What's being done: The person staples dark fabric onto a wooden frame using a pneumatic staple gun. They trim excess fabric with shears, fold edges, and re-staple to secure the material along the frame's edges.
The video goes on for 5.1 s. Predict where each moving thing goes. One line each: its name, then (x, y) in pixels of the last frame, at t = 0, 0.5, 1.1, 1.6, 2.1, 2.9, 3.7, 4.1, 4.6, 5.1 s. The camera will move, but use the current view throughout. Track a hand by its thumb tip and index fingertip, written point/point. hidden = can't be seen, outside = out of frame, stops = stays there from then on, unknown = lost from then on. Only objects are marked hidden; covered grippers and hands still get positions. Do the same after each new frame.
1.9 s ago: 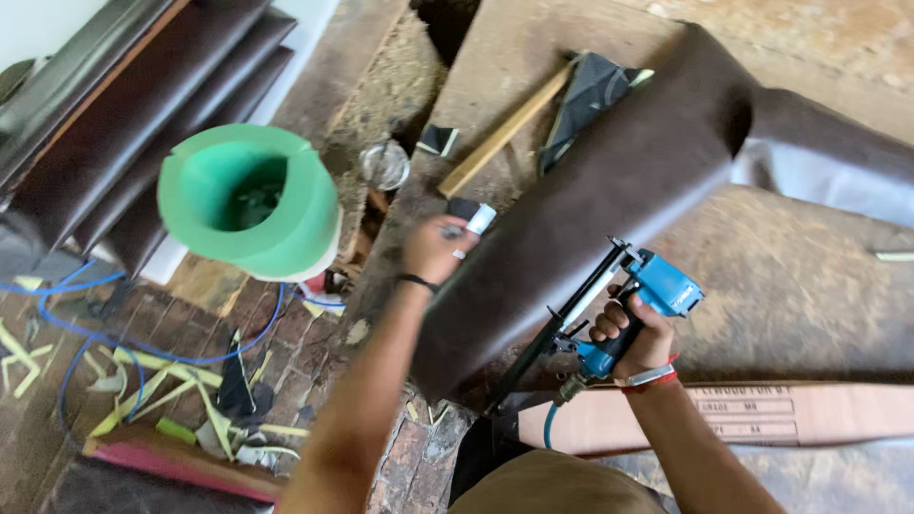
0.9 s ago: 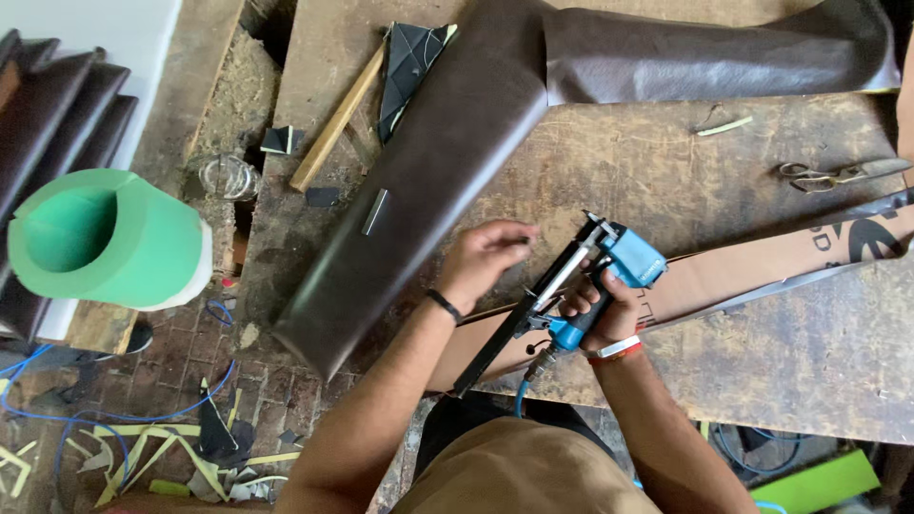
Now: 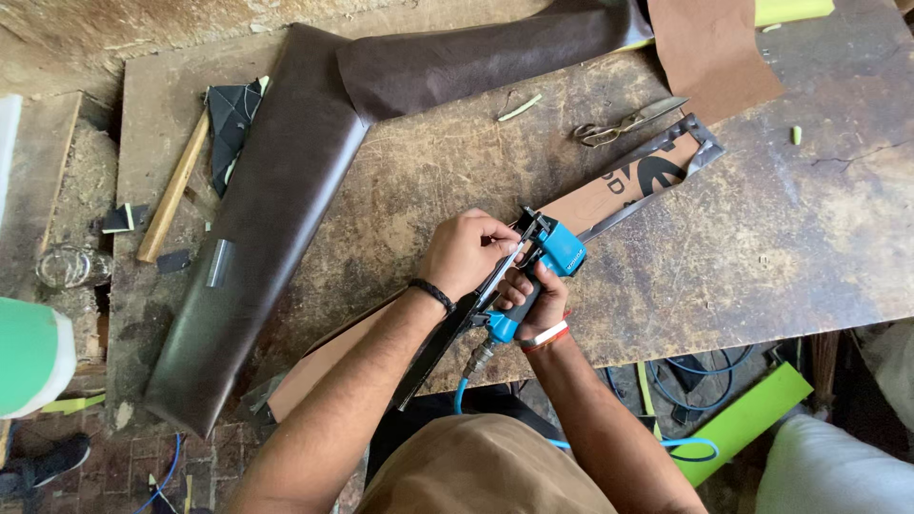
blue pneumatic staple gun: (531, 271) (516, 275) (580, 295) (633, 283) (723, 291) (728, 312) (728, 312) (717, 309) (713, 239) (688, 252)
long wooden panel wrapped in dark fabric: (571, 217) (571, 217) (571, 217) (571, 217) (490, 274) (571, 305) (548, 302) (533, 288) stops
thin strip of metal staples: (504, 263) (482, 260) hidden hidden hidden hidden hidden hidden hidden hidden
left hand: (514, 245)/(514, 237) (491, 237)/(497, 230) (464, 274)/(486, 282) (570, 267)/(594, 302) (515, 236)/(508, 233) (604, 264)/(607, 248) (626, 264)/(638, 218) (623, 251)/(652, 200) (619, 248)/(651, 201) (616, 251)/(652, 202)
right hand: (542, 262)/(519, 259) (531, 266)/(510, 261) (586, 285)/(571, 282) (632, 279)/(603, 279) (690, 312)/(704, 271) (687, 242)/(671, 237) (669, 234)/(652, 237) (694, 331)/(719, 288) (692, 252)/(708, 256) (669, 269)/(687, 269)

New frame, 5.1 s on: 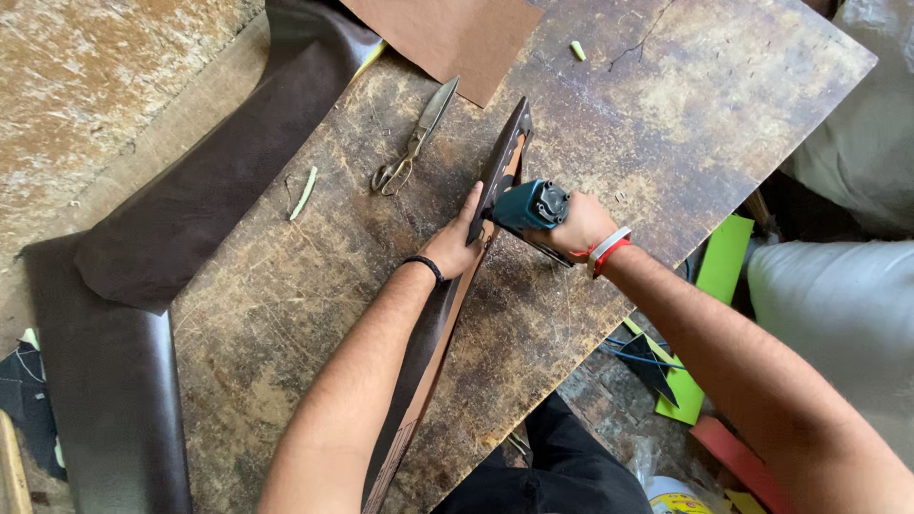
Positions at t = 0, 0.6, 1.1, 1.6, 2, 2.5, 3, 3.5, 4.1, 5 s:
blue pneumatic staple gun: (533, 211) (596, 215) (605, 233) (605, 233) (605, 233) (590, 211) (571, 185) (548, 236) (623, 227) (623, 227)
long wooden panel wrapped in dark fabric: (440, 317) (458, 308) (506, 281) (512, 263) (501, 277) (479, 289) (475, 294) (477, 295) (514, 253) (524, 238)
left hand: (477, 244)/(475, 181) (498, 220)/(489, 157) (500, 261)/(499, 231) (529, 266)/(510, 211) (514, 251)/(495, 203) (500, 249)/(490, 189) (492, 247)/(489, 187) (499, 259)/(491, 186) (553, 194)/(534, 137) (548, 234)/(539, 187)
right hand: (528, 238)/(547, 222) (574, 234)/(592, 193) (549, 222)/(533, 225) (542, 229)/(528, 240) (531, 215)/(519, 219) (575, 243)/(593, 195) (558, 208)/(572, 201) (543, 257)/(562, 241) (545, 232)/(530, 258) (546, 228)/(528, 234)

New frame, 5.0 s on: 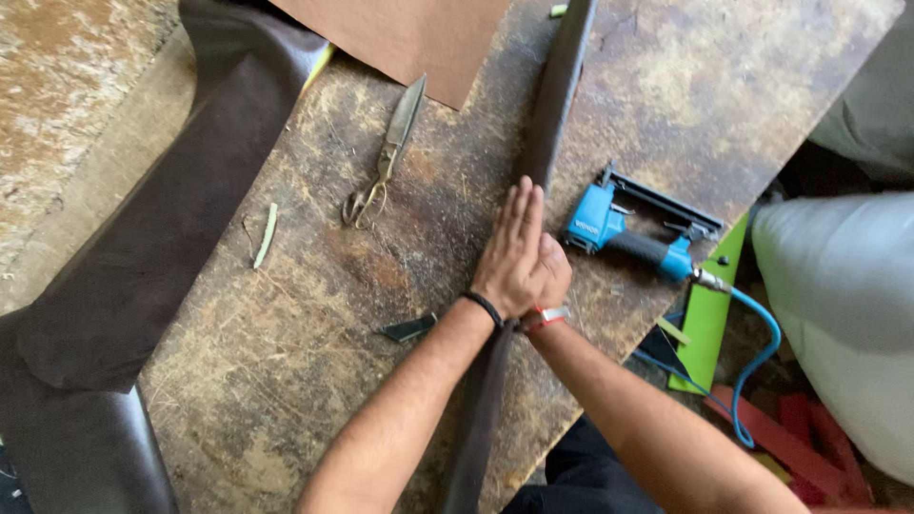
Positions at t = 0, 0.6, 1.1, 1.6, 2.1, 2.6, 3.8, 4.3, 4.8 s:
blue pneumatic staple gun: (631, 231) (626, 222) (587, 204) (563, 243) (627, 223) (634, 231) (634, 231) (628, 222) (581, 214)
long wooden panel wrapped in dark fabric: (521, 250) (505, 254) (492, 260) (492, 267) (503, 255) (526, 251) (518, 218) (507, 226) (506, 231)
left hand: (547, 240)/(530, 187) (510, 261)/(491, 196) (499, 255)/(487, 193) (499, 263)/(486, 194) (504, 256)/(492, 187) (509, 306)/(497, 264) (528, 242)/(497, 194) (510, 260)/(487, 198) (506, 260)/(488, 195)
right hand: (543, 232)/(524, 239) (582, 256)/(617, 203) (569, 224)/(578, 200) (553, 263)/(573, 237) (597, 244)/(606, 198) (551, 239)/(536, 255) (534, 228)/(519, 235) (587, 252)/(616, 195) (576, 239)/(602, 221)

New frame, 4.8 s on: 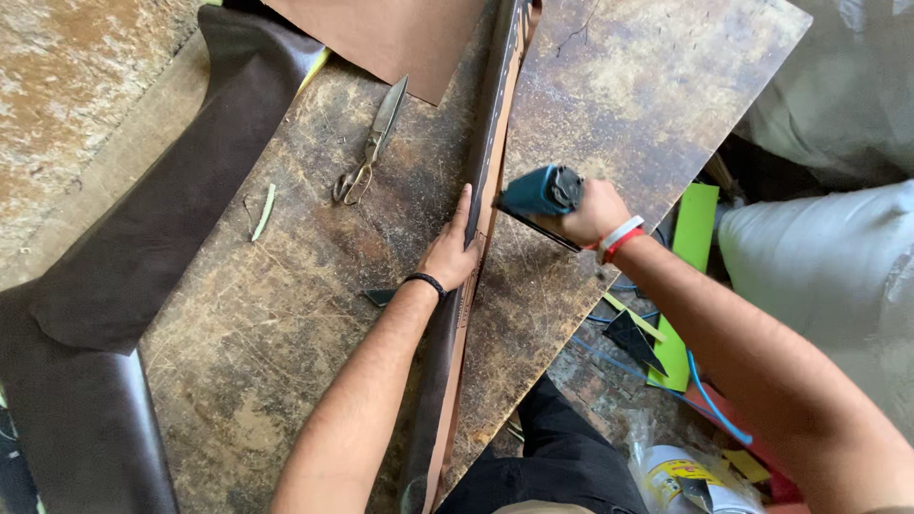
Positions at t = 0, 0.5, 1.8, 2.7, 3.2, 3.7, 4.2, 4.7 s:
blue pneumatic staple gun: (543, 197) (528, 192) (575, 222) (575, 222) (543, 204) (514, 205) (505, 232) (502, 255)
left hand: (480, 242)/(462, 181) (477, 245)/(462, 187) (465, 288)/(462, 255) (466, 272)/(447, 220) (460, 263)/(444, 205) (461, 261)/(445, 205) (460, 265)/(445, 205) (453, 279)/(440, 207)
right hand: (539, 220)/(563, 206) (527, 217)/(550, 202) (499, 256)/(485, 266) (469, 245)/(459, 254) (555, 230)/(565, 186) (515, 230)/(537, 220) (508, 257)/(523, 242) (506, 280)/(525, 269)

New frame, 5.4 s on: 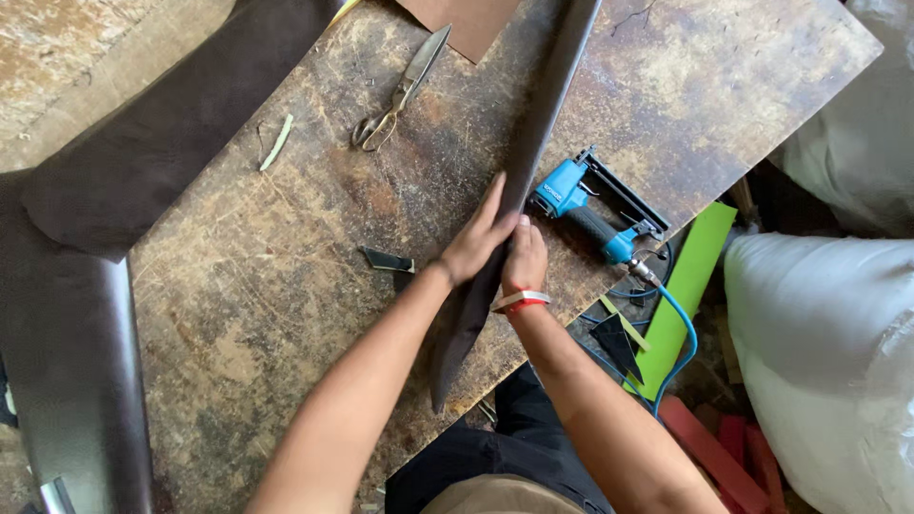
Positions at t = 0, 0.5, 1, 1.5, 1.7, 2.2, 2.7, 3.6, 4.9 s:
blue pneumatic staple gun: (593, 208) (593, 208) (593, 208) (582, 198) (568, 188) (546, 204) (529, 241) (598, 233) (574, 197)
long wooden panel wrapped in dark fabric: (523, 160) (519, 172) (516, 158) (518, 147) (520, 133) (514, 145) (514, 153) (517, 185) (517, 123)
left hand: (515, 214)/(500, 171) (484, 264)/(474, 210) (489, 242)/(471, 195) (488, 251)/(478, 187) (484, 244)/(477, 178) (481, 245)/(476, 181) (478, 255)/(475, 182) (449, 328)/(453, 289) (456, 282)/(443, 228)
right hand: (525, 215)/(510, 234) (513, 241)/(496, 249) (506, 232)/(489, 235) (563, 236)/(594, 193) (565, 216)/(585, 184) (545, 229)/(561, 219) (529, 263)/(555, 257) (505, 280)/(491, 287) (546, 221)/(560, 192)

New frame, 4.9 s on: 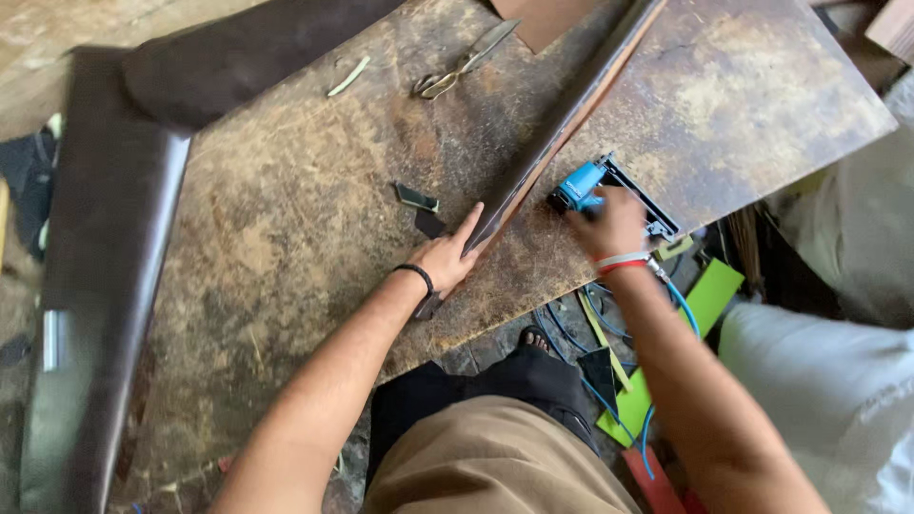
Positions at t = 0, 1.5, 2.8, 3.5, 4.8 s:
blue pneumatic staple gun: (600, 197) (517, 252) (530, 283) (652, 202) (652, 202)
long wooden panel wrapped in dark fabric: (564, 121) (570, 119) (548, 154) (571, 105) (439, 80)
left hand: (473, 254)/(475, 201) (478, 250)/(484, 188) (440, 306)/(442, 249) (422, 314)/(421, 266) (475, 249)/(466, 213)
right hand: (569, 217)/(588, 194) (520, 263)/(535, 250) (533, 292)/(557, 284) (604, 180)/(596, 130) (464, 84)/(458, 92)

